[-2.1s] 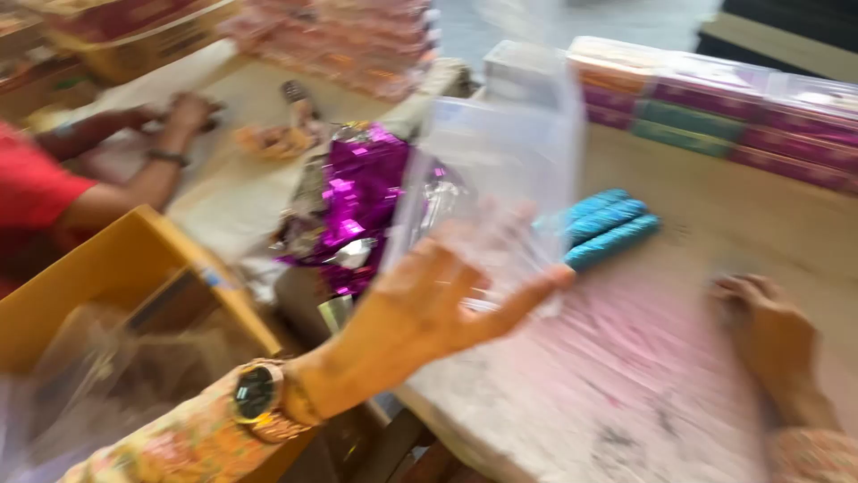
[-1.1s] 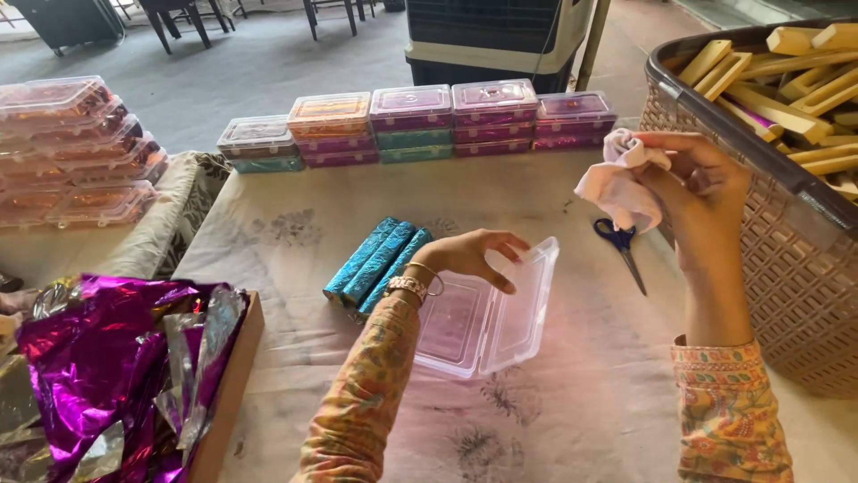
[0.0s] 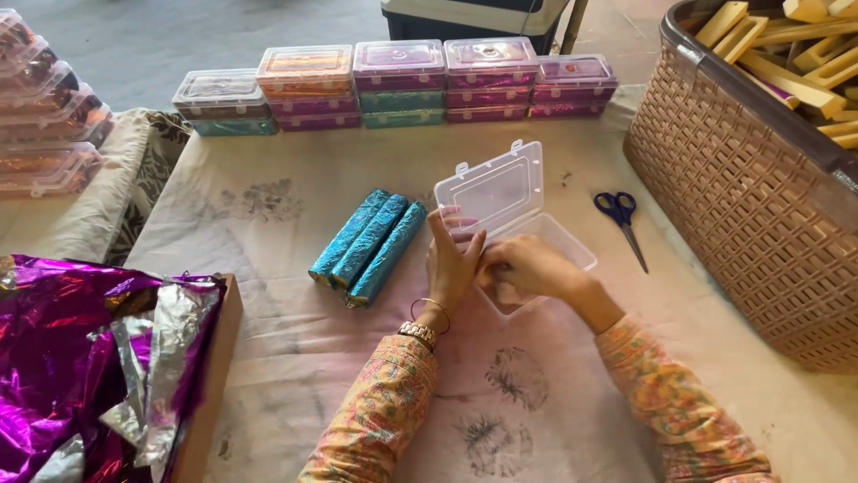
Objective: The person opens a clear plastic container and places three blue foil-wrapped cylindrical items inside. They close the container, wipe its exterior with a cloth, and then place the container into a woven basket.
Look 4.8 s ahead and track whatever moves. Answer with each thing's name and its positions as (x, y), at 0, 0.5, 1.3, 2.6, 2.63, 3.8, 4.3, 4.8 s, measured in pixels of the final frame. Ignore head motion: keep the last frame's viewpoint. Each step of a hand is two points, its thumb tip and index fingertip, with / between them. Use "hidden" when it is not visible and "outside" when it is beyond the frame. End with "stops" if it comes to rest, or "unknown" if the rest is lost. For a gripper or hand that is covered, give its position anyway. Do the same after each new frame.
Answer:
pale pink cloth: (501, 287) (519, 296) (500, 298) (504, 295) (509, 295) (503, 294) (547, 282) (502, 279)
right hand: (497, 269)/(489, 262) (521, 297)/(508, 296) (506, 307)/(491, 299) (510, 307)/(493, 298) (517, 302)/(504, 294) (508, 281)/(494, 279) (560, 277)/(552, 282) (495, 281)/(489, 278)

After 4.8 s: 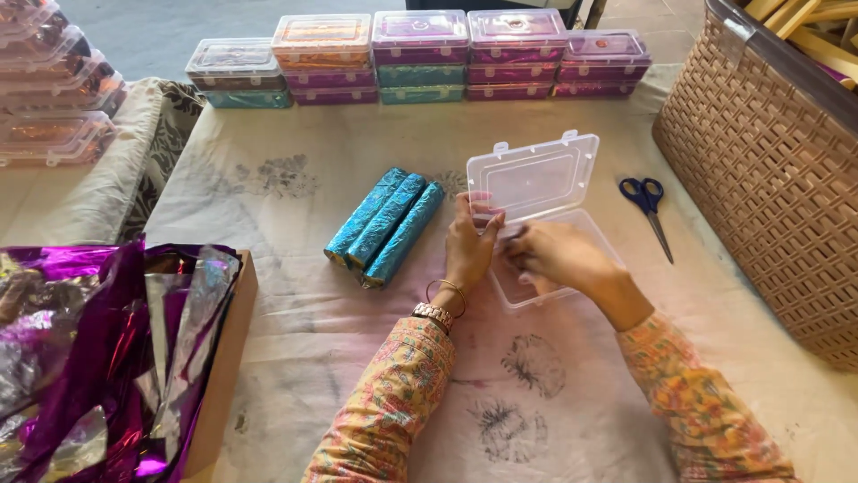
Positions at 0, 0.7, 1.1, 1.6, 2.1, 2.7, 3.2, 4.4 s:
pale pink cloth: (520, 266) (512, 287) (566, 248) (517, 256) (511, 248) (551, 269) (502, 259) (537, 273)
right hand: (513, 267)/(506, 264) (509, 292)/(505, 291) (573, 243)/(566, 241) (525, 258)/(510, 258) (524, 271)/(521, 268) (555, 279)/(546, 281) (500, 257)/(500, 262) (552, 277)/(543, 276)

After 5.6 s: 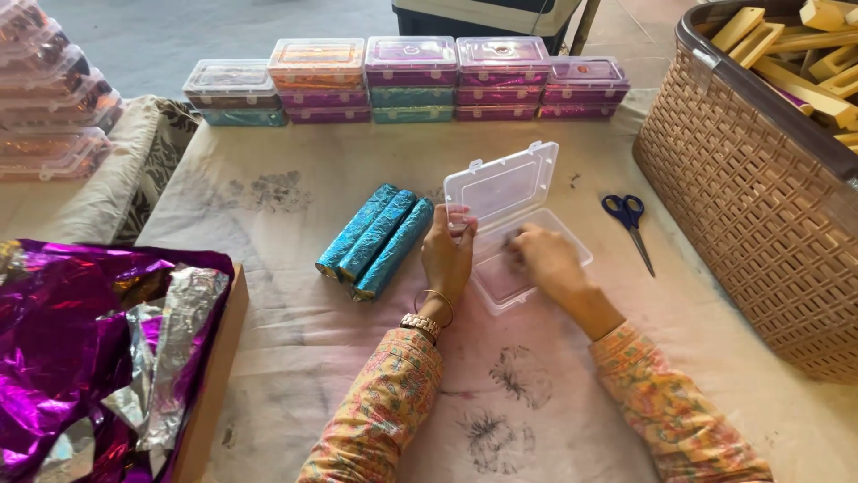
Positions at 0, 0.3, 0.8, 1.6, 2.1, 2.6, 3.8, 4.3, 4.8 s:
pale pink cloth: (513, 250) (508, 246) (532, 268) (502, 278) (503, 277) (500, 275) (522, 282) (544, 243) (519, 288)
right hand: (526, 256)/(515, 255) (525, 261)/(510, 253) (542, 272)/(532, 278) (512, 280)/(507, 285) (509, 288)/(509, 285) (507, 282)/(509, 284) (529, 291)/(523, 282) (552, 243)/(547, 244) (530, 302)/(521, 302)

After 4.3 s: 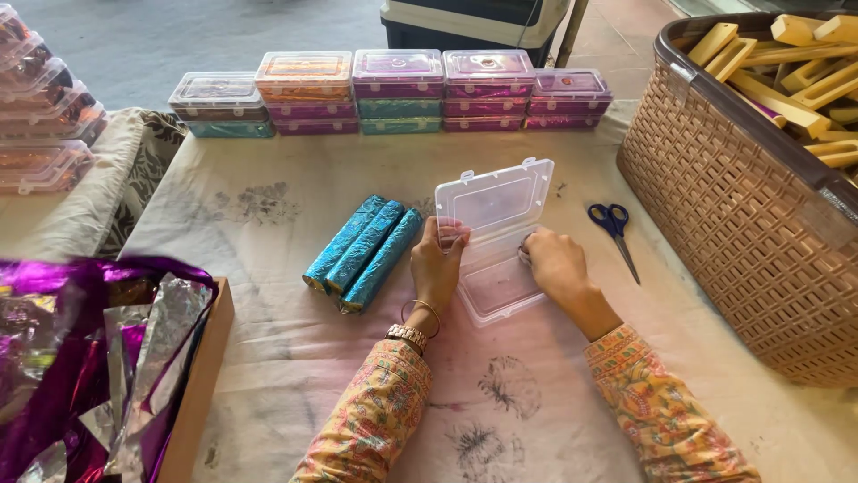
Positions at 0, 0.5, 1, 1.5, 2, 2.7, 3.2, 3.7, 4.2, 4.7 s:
pale pink cloth: (526, 252) (500, 296) (660, 220) (666, 251) stops
blue foil-wrapped roll: (343, 239) (343, 239) (343, 239) (343, 239) (343, 239) (343, 239) (357, 237) (355, 240) (343, 224) (429, 206)
left hand: (466, 234)/(456, 227) (471, 233)/(458, 228) (471, 235)/(460, 228) (472, 236)/(453, 219) (469, 236)/(434, 201) (337, 237)/(315, 243) (354, 242)/(331, 252) (355, 245)/(323, 230) (340, 225)/(306, 215) (414, 210)/(389, 196)
right hand: (534, 252)/(530, 253) (513, 310)/(504, 310) (659, 212)/(649, 201) (548, 281)/(532, 257) (538, 304)/(510, 215) (526, 300)/(514, 223) (527, 301)/(515, 226) stops

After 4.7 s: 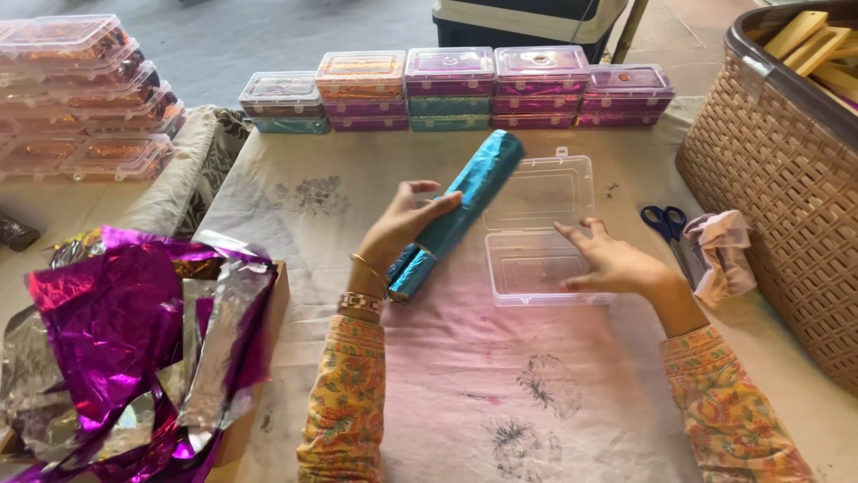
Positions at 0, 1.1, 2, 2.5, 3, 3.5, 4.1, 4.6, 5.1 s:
blue foil-wrapped roll: (469, 195) (540, 239) (554, 259) (555, 257) (545, 254) (541, 252) (554, 264) (551, 285) (555, 291)
left hand: (455, 200)/(431, 186) (490, 202)/(516, 227) (529, 270)/(530, 238) (523, 252)/(528, 240) (518, 241)/(515, 236) (515, 237)/(513, 234) (525, 260)/(517, 253) (528, 279)/(518, 273) (527, 311)/(514, 283)
right hand: (570, 294)/(563, 220) (562, 242)/(557, 215) (572, 261)/(568, 244) (565, 266)/(560, 241) (565, 271)/(557, 224) (565, 261)/(558, 240) (576, 257)/(572, 247) (570, 275)/(567, 273) (573, 290)/(573, 288)

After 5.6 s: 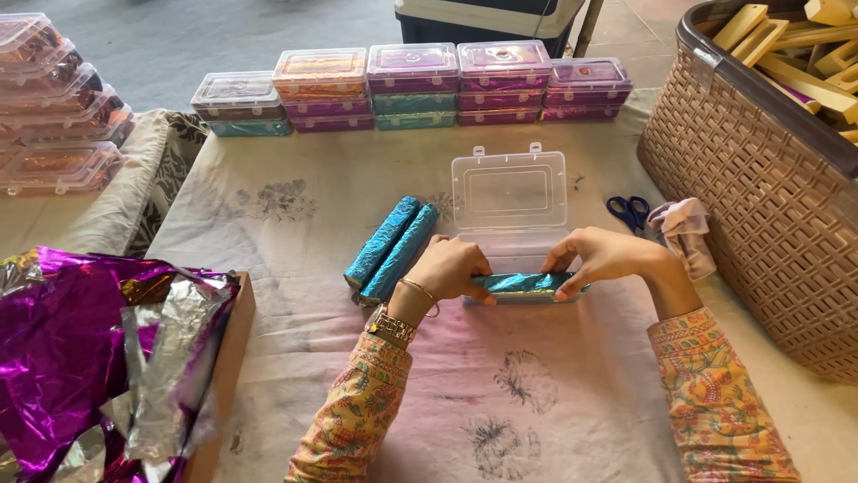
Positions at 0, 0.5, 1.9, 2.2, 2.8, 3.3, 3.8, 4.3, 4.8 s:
blue foil-wrapped roll: (382, 240) (382, 240) (382, 240) (382, 240) (382, 240) (382, 240) (369, 245) (359, 240) (357, 233)
left hand: (491, 306)/(485, 284) (491, 307)/(487, 283) (491, 307)/(487, 283) (490, 307)/(485, 284) (490, 305)/(486, 281) (442, 259)/(437, 249) (386, 251)/(363, 225) (360, 237)/(355, 220) (379, 241)/(358, 209)
right hand: (561, 301)/(545, 280) (576, 274)/(558, 268) (583, 262)/(550, 254) (578, 265)/(552, 255) (543, 291)/(535, 264) (530, 281)/(523, 252) (524, 255)/(519, 186) stops

